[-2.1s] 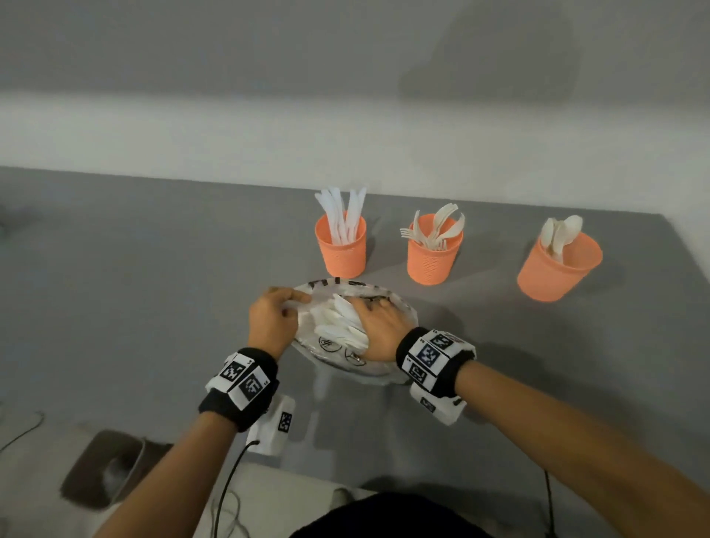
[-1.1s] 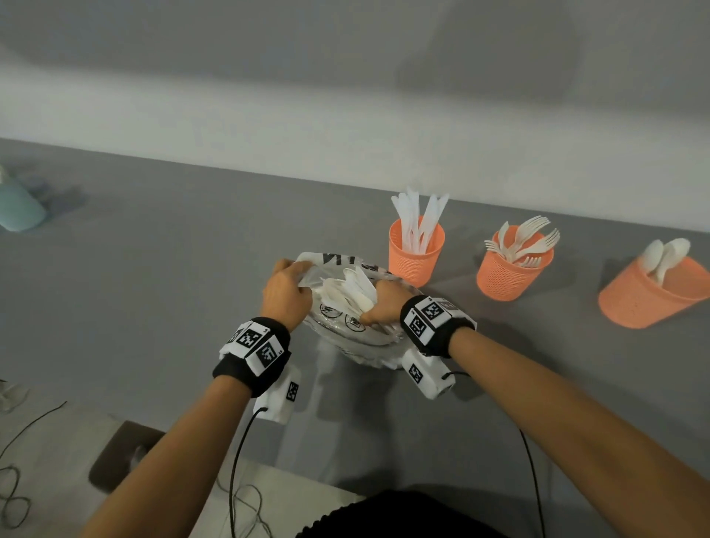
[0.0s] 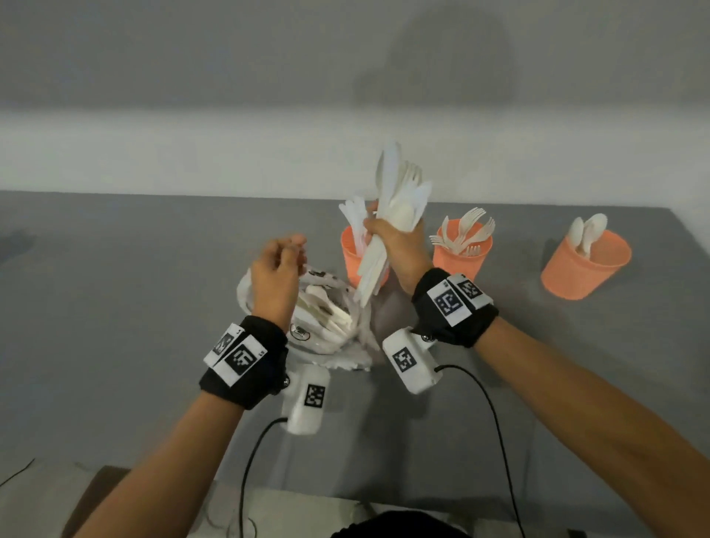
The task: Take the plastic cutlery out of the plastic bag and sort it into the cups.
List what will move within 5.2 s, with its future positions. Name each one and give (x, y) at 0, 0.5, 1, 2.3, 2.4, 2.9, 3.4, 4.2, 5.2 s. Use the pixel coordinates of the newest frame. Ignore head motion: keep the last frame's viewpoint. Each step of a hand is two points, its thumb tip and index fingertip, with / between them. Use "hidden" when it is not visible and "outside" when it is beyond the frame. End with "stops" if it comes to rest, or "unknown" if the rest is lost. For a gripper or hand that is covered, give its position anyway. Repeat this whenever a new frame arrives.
printed plastic bag of cutlery: (313, 317) (313, 317) (310, 310) (284, 337) stops
bunch of white plastic cutlery: (390, 222) (510, 244) (499, 246) (443, 261) (449, 258) (435, 265) (450, 265) (458, 269) (457, 266)
few white plastic knives: hidden hidden hidden hidden hidden hidden hidden (399, 252) (415, 258)
left hand: (290, 247)/(304, 241) (469, 269)/(509, 266) (380, 323)/(348, 307) (407, 270)/(452, 281) (438, 256)/(438, 275) (455, 242)/(466, 246) (450, 242)/(425, 242) (411, 226)/(408, 239) (434, 252)/(430, 265)
right hand: (366, 223)/(370, 214) (475, 253)/(480, 243) (469, 259)/(471, 251) (414, 274)/(419, 264) (420, 268)/(425, 254) (419, 295)/(414, 283) (427, 270)/(429, 265) (438, 268)/(437, 269) (438, 267)/(437, 250)

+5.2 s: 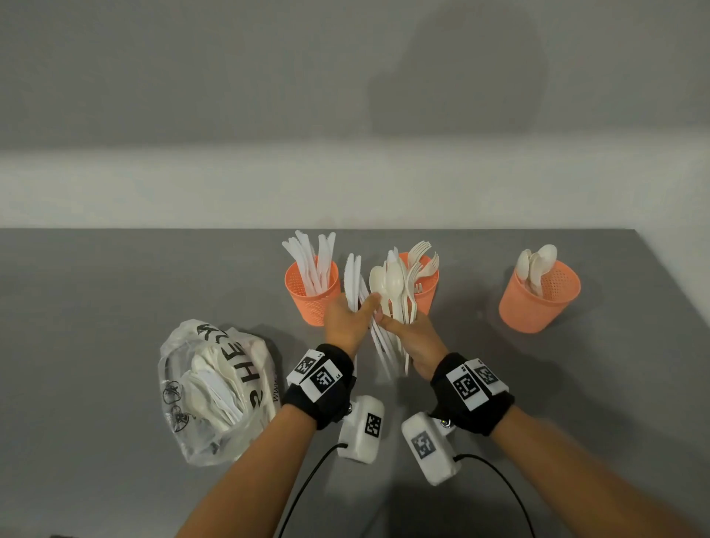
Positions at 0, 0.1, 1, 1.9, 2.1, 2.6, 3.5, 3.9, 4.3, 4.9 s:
bunch of white plastic cutlery: (394, 308) (393, 309) (402, 306) (388, 303) (404, 322) (408, 318) (404, 321) (401, 318) (407, 314) (408, 311)
few white plastic knives: (354, 300) (353, 300) (313, 258) (312, 265) hidden hidden hidden hidden hidden hidden
few white plastic knives: hidden hidden hidden hidden hidden (370, 299) (346, 276) (354, 288) (285, 242) (313, 260)
left hand: (371, 293)/(370, 306) (366, 290)/(369, 302) (325, 236)/(316, 246) (408, 273)/(394, 280) (377, 276)/(388, 278) (364, 268)/(372, 279) (358, 264)/(367, 277) (366, 273)/(367, 272) (276, 195)/(290, 222) (319, 239)/(317, 244)
right hand: (373, 311)/(375, 291) (374, 311)/(374, 292) (380, 301)/(387, 317) (376, 323)/(378, 330) (383, 321)/(379, 333) (388, 309)/(382, 324) (396, 303)/(383, 319) (385, 303)/(378, 304) (393, 300)/(389, 313) (395, 293)/(385, 310)

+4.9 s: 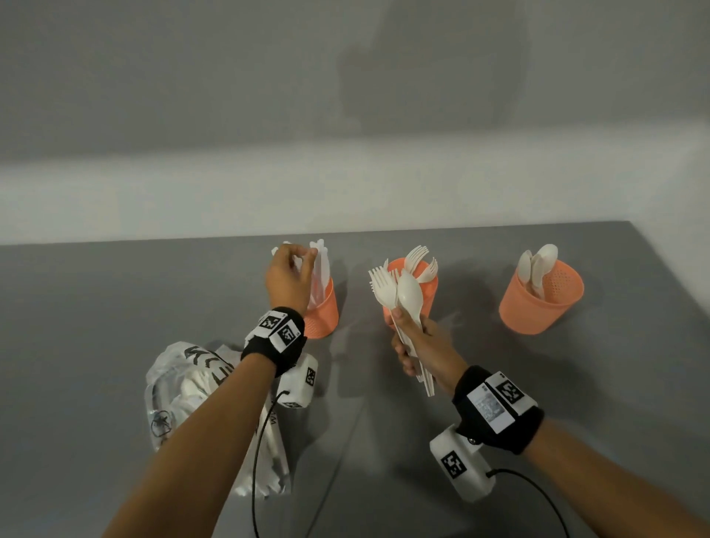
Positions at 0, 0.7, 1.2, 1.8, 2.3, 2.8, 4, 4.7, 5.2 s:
printed plastic bag of cutlery: (200, 402) (200, 402) (200, 402) (200, 402) (200, 402) (200, 402) (200, 402) (200, 402) (216, 423)
bunch of white plastic cutlery: (409, 324) (404, 317) (427, 330) (432, 331) (428, 341) (504, 299) (559, 261) (544, 270) (544, 270)
few white plastic forks: hidden hidden (340, 320) (368, 318) (362, 325) (391, 318) (418, 274) (406, 280) (406, 280)
left hand: (311, 249)/(309, 254) (387, 299)/(381, 315) (346, 286)/(353, 292) (367, 294)/(380, 299) (352, 295)/(366, 301) (406, 286)/(413, 299) (423, 243)/(425, 247) (347, 251)/(352, 241) (180, 407)/(182, 392)
right hand: (395, 306)/(385, 323) (391, 319)/(379, 313) (414, 310)/(405, 333) (408, 319)/(382, 319) (402, 338)/(393, 322) (480, 295)/(480, 305) (548, 243)/(555, 248) (469, 218)/(472, 216) (186, 412)/(207, 391)

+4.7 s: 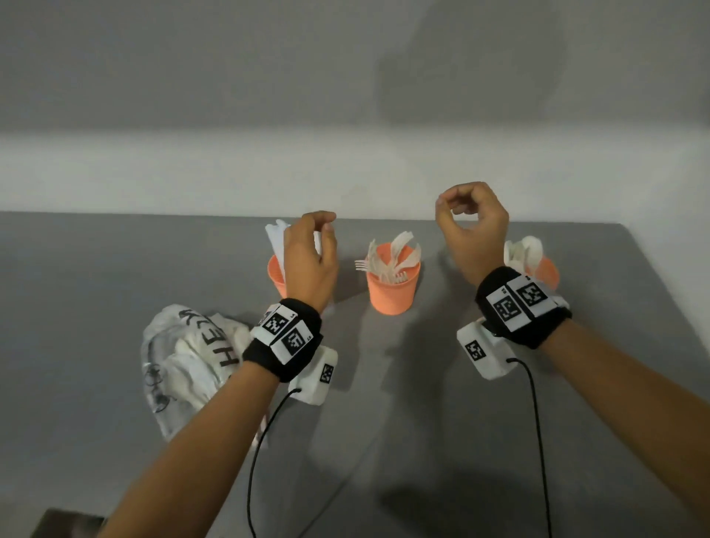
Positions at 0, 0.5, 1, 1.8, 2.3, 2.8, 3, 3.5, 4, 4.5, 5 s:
printed plastic bag of cutlery: (197, 368) (199, 380) (235, 377) (320, 367) (303, 367) (262, 377) (250, 376) (254, 377) (244, 370) (202, 383) (202, 383)
bunch of white plastic cutlery: hidden hidden hidden (317, 356) (298, 356) (257, 364) (243, 361) (248, 342) (299, 294) (366, 286) (397, 291)
left hand: (326, 227)/(333, 219) (170, 363)/(174, 351) (181, 368)/(188, 371) (275, 365)/(299, 327) (249, 366)/(268, 330) (205, 370)/(220, 340) (191, 370)/(205, 340) (193, 361)/(206, 332) (182, 345)/(191, 329) (349, 309)/(375, 324) (385, 306)/(396, 317)
right hand: (440, 202)/(442, 199) (173, 364)/(194, 349) (273, 351)/(255, 344) (351, 359)/(341, 344) (312, 380)/(322, 356) (267, 381)/(268, 353) (245, 382)/(245, 340) (244, 362)/(240, 356) (284, 278)/(284, 272) (345, 270)/(348, 269) (363, 296)/(368, 283)

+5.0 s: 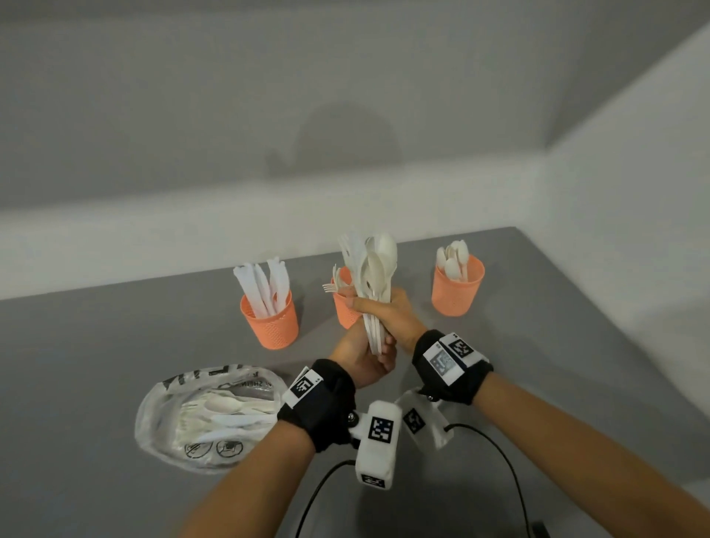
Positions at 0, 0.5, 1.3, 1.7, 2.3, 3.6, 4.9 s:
bunch of white plastic cutlery: (373, 291) (376, 295) (363, 318) (358, 323) (358, 318) (363, 326) (354, 304)
few white plastic knives: hidden hidden hidden hidden (327, 307) (308, 283) (218, 246)
left hand: (362, 310)/(376, 314) (396, 327)/(393, 327) (335, 273)/(324, 267) (329, 277)/(318, 275) (323, 290)/(324, 303) (319, 274)/(324, 288) (230, 225)/(241, 254)
right hand: (346, 302)/(347, 292) (347, 294)/(341, 304) (338, 326)/(339, 328) (334, 333)/(339, 322) (339, 316)/(333, 323) (348, 325)/(343, 324) (338, 297)/(334, 304)

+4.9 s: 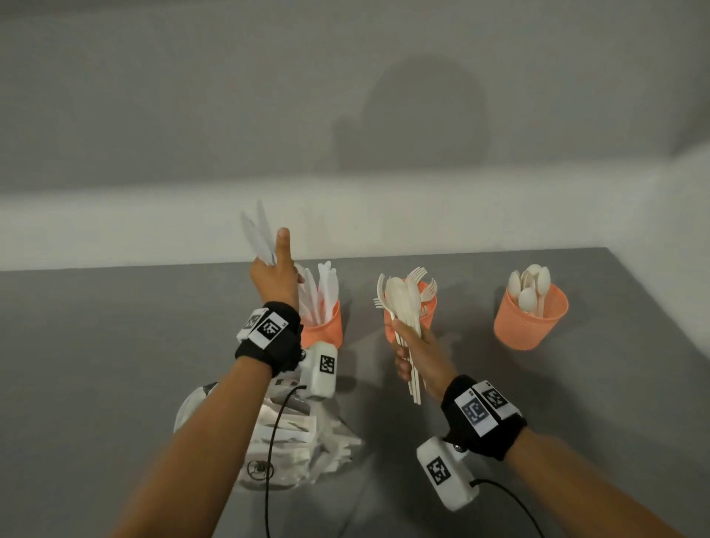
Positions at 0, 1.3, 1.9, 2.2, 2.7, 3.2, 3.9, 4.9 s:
bunch of white plastic cutlery: (408, 333) (412, 332) (441, 346) (442, 348) (449, 356) (458, 365) (499, 386) (523, 359)
few white plastic knives: (270, 253) (313, 288) (311, 301) hidden hidden hidden hidden hidden
few white plastic forks: hidden hidden (373, 319) (399, 323) (382, 337) (377, 352) (403, 337) (415, 293)
left hand: (284, 230)/(292, 262) (317, 277)/(302, 269) (362, 284)/(378, 286) (421, 324)/(424, 327) (380, 313)/(397, 318) (393, 306)/(398, 333) (413, 312)/(422, 337) (445, 276)/(429, 277)
right hand: (391, 320)/(385, 327) (396, 319)/(390, 325) (420, 332)/(411, 335) (418, 336)/(413, 340) (434, 334)/(410, 333) (447, 338)/(420, 343) (486, 357)/(469, 372) (510, 326)/(494, 340)

